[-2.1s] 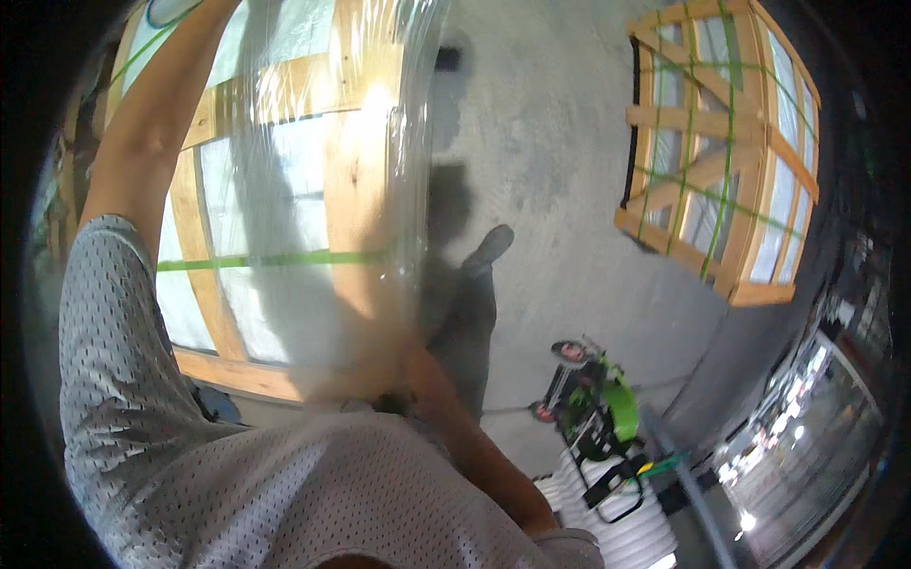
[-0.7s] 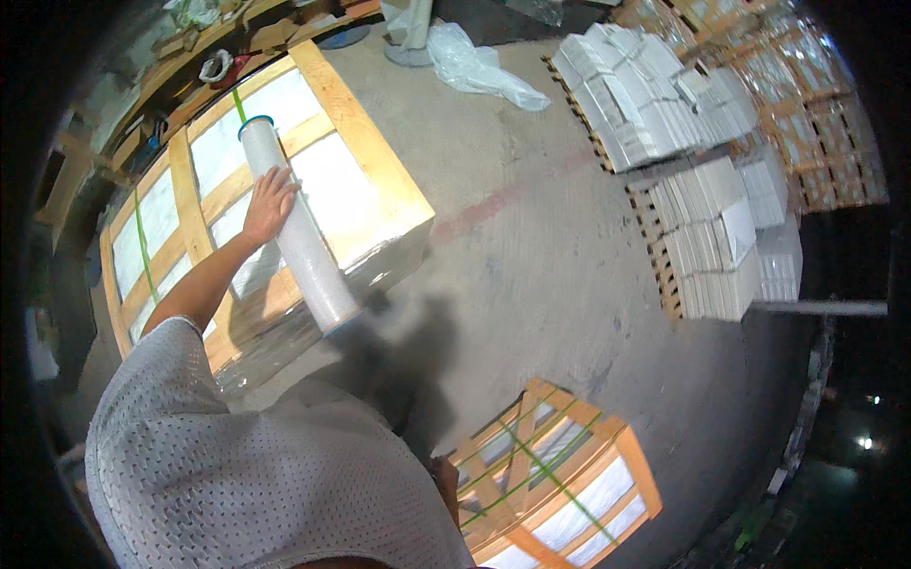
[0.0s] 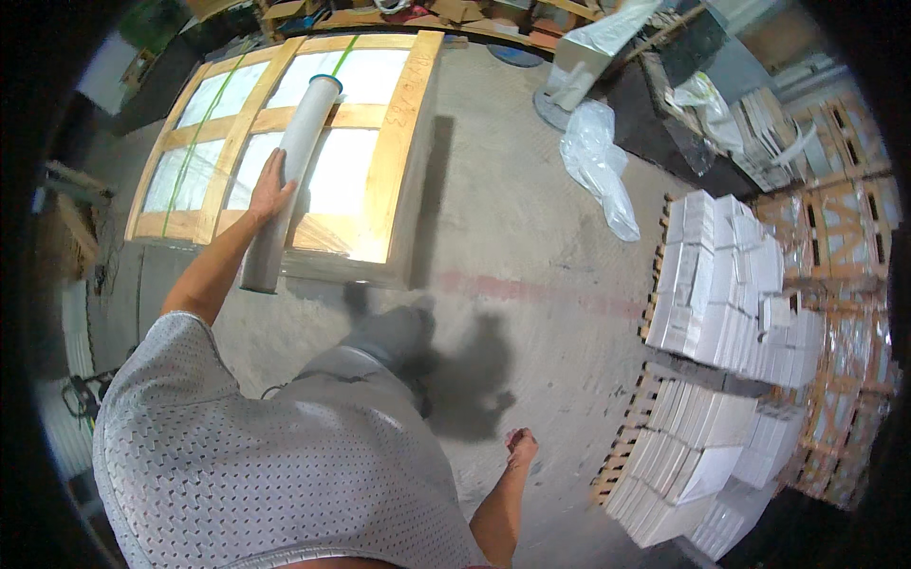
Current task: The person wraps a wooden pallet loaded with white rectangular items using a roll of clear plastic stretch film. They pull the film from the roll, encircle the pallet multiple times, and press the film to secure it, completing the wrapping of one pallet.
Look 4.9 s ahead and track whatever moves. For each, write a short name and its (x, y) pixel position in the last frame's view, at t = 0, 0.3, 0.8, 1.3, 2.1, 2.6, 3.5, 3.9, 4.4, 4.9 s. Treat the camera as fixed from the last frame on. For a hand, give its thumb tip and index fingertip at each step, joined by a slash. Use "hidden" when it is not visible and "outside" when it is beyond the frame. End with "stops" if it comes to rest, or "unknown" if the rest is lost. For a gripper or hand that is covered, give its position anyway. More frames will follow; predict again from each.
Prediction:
roll of clear stretch film with blue end caps: (289, 178) (290, 173) (291, 166) (289, 183) (294, 185) (283, 170) (461, 210) (466, 230) (433, 237) (426, 233)
left hand: (290, 181)/(281, 149) (289, 185)/(279, 152) (287, 182)/(268, 164) (259, 204)/(236, 213) (256, 307)/(268, 308) (231, 305)/(245, 308) (449, 290)/(444, 312) (452, 288)/(445, 314) (410, 287)/(409, 301) (411, 291)/(411, 304)
right hand: (517, 430)/(514, 431) (521, 368)/(521, 370) (533, 227)/(529, 237) (379, 91)/(382, 94) (322, 94)/(332, 98) (316, 69)/(330, 76) (477, 127)/(481, 127) (485, 165)/(470, 156) (447, 232)/(439, 233) (437, 176)/(426, 175)

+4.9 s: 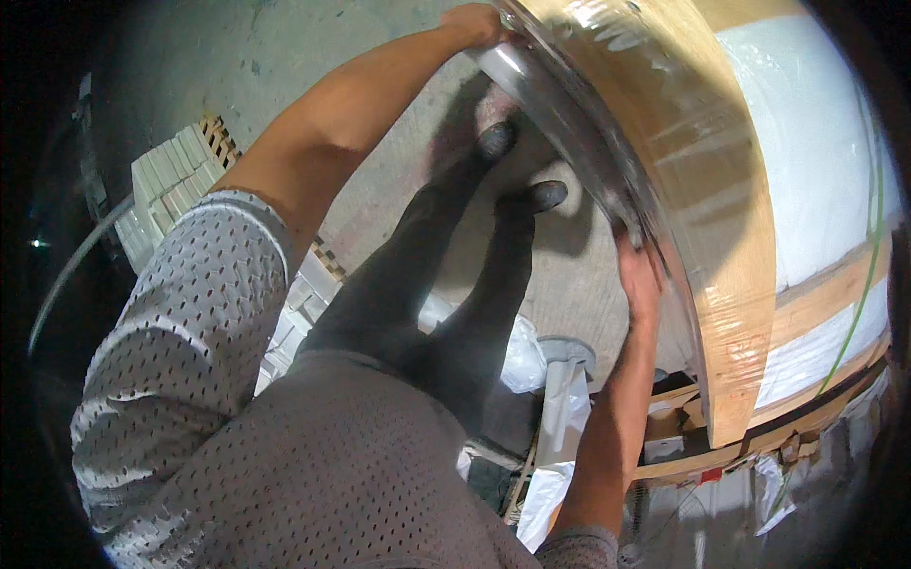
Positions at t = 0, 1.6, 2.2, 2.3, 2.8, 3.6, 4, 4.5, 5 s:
roll of clear stretch film with blue end caps: (569, 128) (514, 183) (553, 190) (567, 200) (698, 251) hidden hidden hidden hidden
left hand: (513, 39)/(498, 27) (431, 33)/(414, 33) outside outside unknown
right hand: (621, 232)/(639, 216) (608, 304)/(611, 291) (639, 307)/(651, 308) (654, 325)/(659, 325) (737, 404)/(739, 392) unknown

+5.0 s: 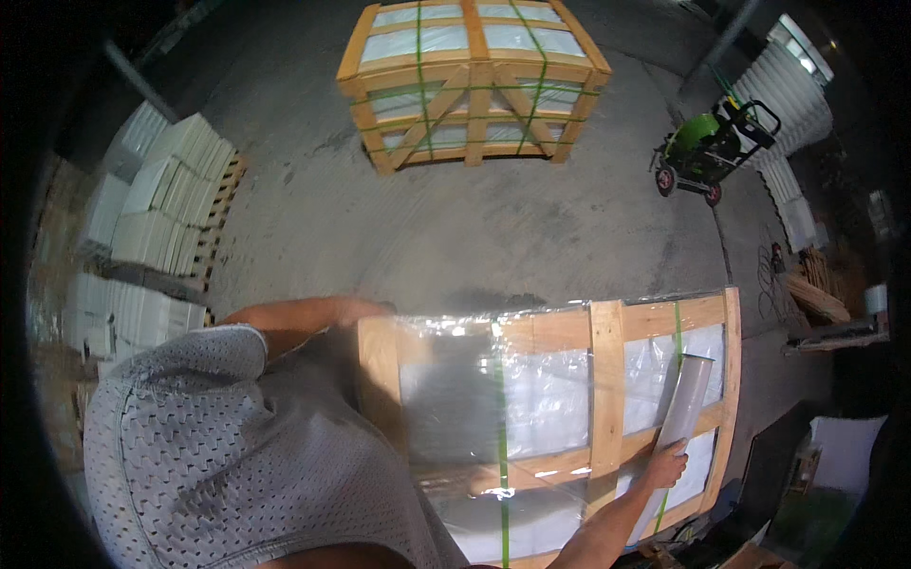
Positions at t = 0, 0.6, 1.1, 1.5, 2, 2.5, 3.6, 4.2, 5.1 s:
roll of clear stretch film with blue end caps: (672, 444) (662, 465) (661, 451) (668, 451) (665, 457) (650, 458) (682, 460) (688, 461) (727, 446)
left hand: (397, 319)/(397, 329) (400, 298)/(399, 305) (501, 198)/(486, 209) (586, 184)/(573, 187) (652, 186)/(641, 183) (735, 258)/(727, 257) (722, 488)/(708, 484) (643, 528)/(636, 521) (710, 518)/(702, 513)
right hand: (683, 441)/(680, 457) (670, 445)/(682, 459) (679, 437)/(677, 462) (692, 438)/(685, 456) (683, 462)/(674, 487) (670, 469)/(637, 470) (692, 449)/(675, 459) (706, 438)/(697, 440) (749, 357)/(731, 352)

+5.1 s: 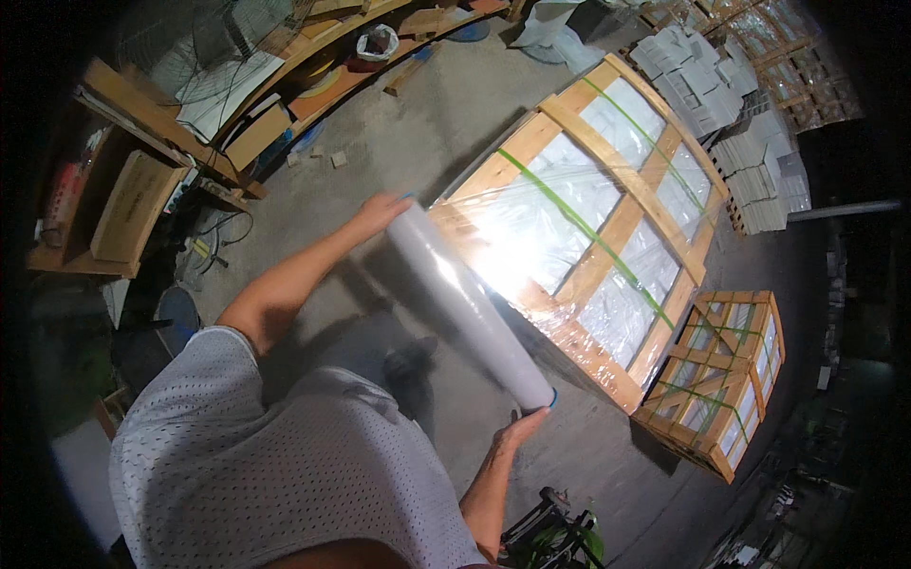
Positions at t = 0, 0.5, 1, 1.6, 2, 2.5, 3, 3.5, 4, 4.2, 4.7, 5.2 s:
roll of clear stretch film with blue end caps: (471, 309) (398, 351) (442, 299) (449, 290) (447, 297) (443, 305) (437, 305) (428, 314) (452, 301) (463, 284) (512, 223) (606, 114)
left hand: (410, 202)/(403, 212) (354, 285)/(344, 292) (401, 252)/(400, 256) (404, 245)/(404, 249) (405, 245)/(404, 249) (403, 244)/(400, 248) (398, 240)/(396, 245) (374, 246)/(370, 252) (382, 205)/(365, 210) (391, 181)/(380, 189) (428, 136)/(426, 143) (544, 44)/(535, 52)
right hand: (548, 408)/(542, 399) (470, 408)/(464, 410) (475, 349)/(469, 355) (463, 305)/(463, 296) (512, 347)/(516, 341) (543, 353)/(542, 348) (519, 343)/(516, 344) (504, 360)/(498, 365) (554, 353)/(561, 356) (574, 337)/(577, 342) (624, 288)/(614, 296) (686, 165)/(678, 172)

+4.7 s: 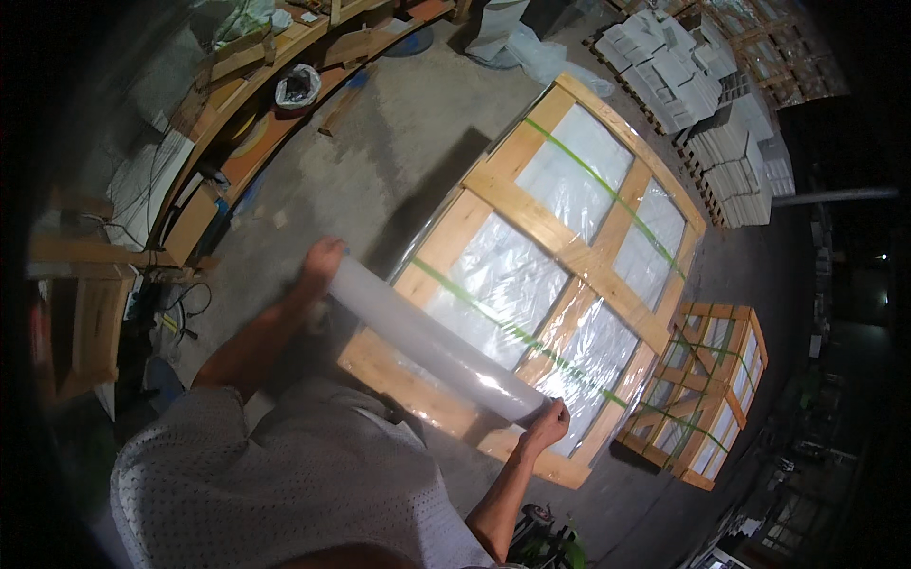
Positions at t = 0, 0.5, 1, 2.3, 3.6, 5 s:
roll of clear stretch film with blue end caps: (436, 346) (553, 171) (577, 140) (575, 140) (570, 152) (570, 150)
left hand: (338, 242)/(340, 246) (471, 83)/(463, 93) (556, 99)/(552, 91) (578, 142)/(573, 121) (556, 150)/(560, 144) (641, 216)/(627, 216)
right hand: (561, 400)/(554, 401) (655, 225)/(644, 229) (651, 187)/(658, 194) (426, 374)/(442, 408) (500, 174)/(505, 199) (492, 84)/(476, 93)

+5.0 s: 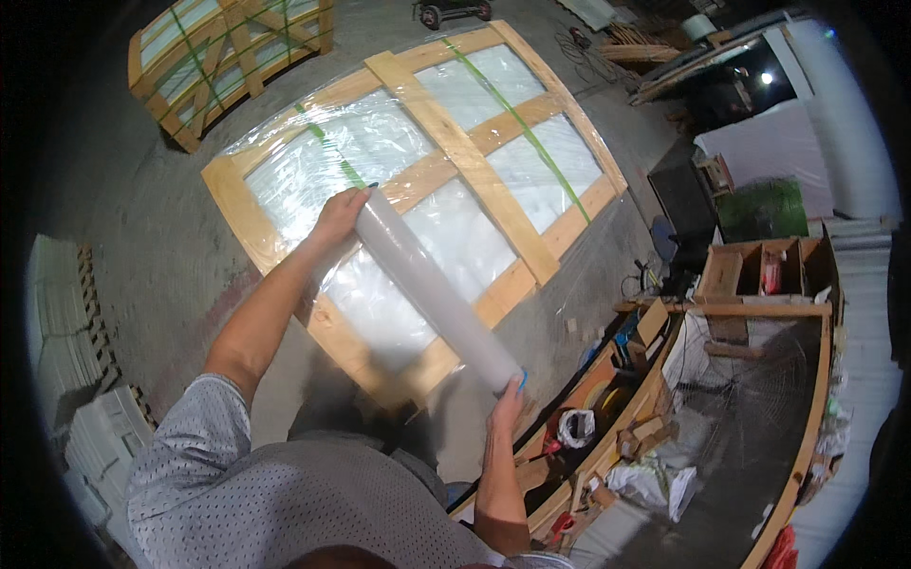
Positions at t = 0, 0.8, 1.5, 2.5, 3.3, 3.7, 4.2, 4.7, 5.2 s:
roll of clear stretch film with blue end caps: (438, 296) (344, 383) (313, 361) (328, 344) (320, 385) (336, 380) (365, 349) (510, 235) (540, 194)
left hand: (366, 192)/(369, 204) (270, 266)/(264, 269) (280, 313)/(278, 283) (296, 286)/(296, 272) (256, 286)/(249, 286) (259, 261)/(253, 259) (308, 211)/(294, 214) (478, 121)/(453, 124) (551, 160)/(545, 145)
right hand: (517, 377)/(511, 376) (436, 451)/(430, 449) (364, 417)/(379, 416) (370, 388)/(376, 381) (387, 441)/(395, 437) (419, 434)/(427, 430) (458, 416)/(457, 416) (585, 308)/(576, 307) (607, 264)/(604, 268)

